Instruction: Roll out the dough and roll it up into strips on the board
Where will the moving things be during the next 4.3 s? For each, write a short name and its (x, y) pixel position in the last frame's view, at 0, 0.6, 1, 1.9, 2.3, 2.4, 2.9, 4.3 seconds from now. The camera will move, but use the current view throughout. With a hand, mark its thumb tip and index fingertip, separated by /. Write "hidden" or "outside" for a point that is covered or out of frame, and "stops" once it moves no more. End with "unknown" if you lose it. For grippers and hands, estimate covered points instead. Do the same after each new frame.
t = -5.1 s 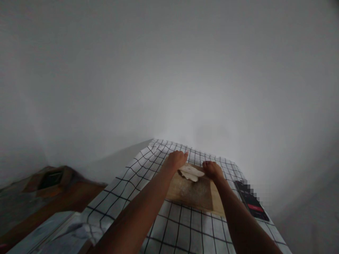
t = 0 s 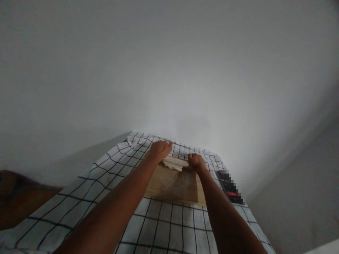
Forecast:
wooden rolling pin: (178, 162) (180, 160) (178, 161) (176, 172) (177, 169) (177, 170) (177, 164) (176, 163)
right hand: (190, 155)/(189, 160) (188, 151)/(190, 155) (189, 154)/(187, 157) (190, 176)/(185, 172) (189, 169)/(186, 168) (190, 166)/(186, 168) (188, 159)/(186, 156) (186, 161)/(183, 158)

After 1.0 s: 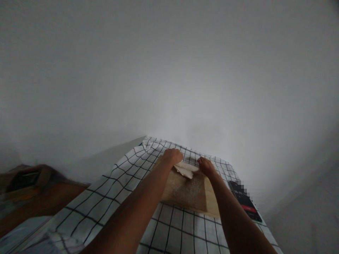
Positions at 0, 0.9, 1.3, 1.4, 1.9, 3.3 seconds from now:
wooden rolling pin: (189, 167) (187, 177) (188, 175) (188, 176) (188, 169) (187, 168)
left hand: (180, 155)/(178, 156) (177, 170)/(178, 162) unknown
right hand: (200, 160)/(197, 163) (201, 183)/(196, 178) (200, 176)/(197, 175) (201, 173)/(197, 174) (199, 165)/(197, 162) (197, 167)/(194, 164)

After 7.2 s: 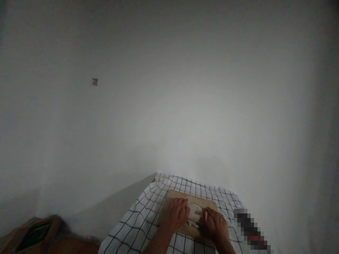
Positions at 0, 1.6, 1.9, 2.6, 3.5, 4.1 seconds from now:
wooden rolling pin: (195, 217) (195, 212) (194, 218) (194, 211) (196, 215) (198, 210)
left hand: (186, 209)/(190, 208) (186, 204)/(192, 200) unknown
right hand: (203, 221)/(202, 215) (204, 209)/(200, 205) (202, 224)/(200, 212) (203, 204)/(200, 203) (204, 215)/(203, 213) (204, 200)/(203, 198)

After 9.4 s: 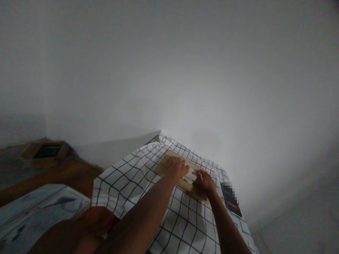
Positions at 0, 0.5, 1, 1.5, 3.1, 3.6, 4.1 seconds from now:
right hand: (200, 177)/(196, 174) (200, 169)/(197, 168) (200, 174)/(196, 171) (199, 177)/(194, 174) (198, 173)/(195, 171) unknown

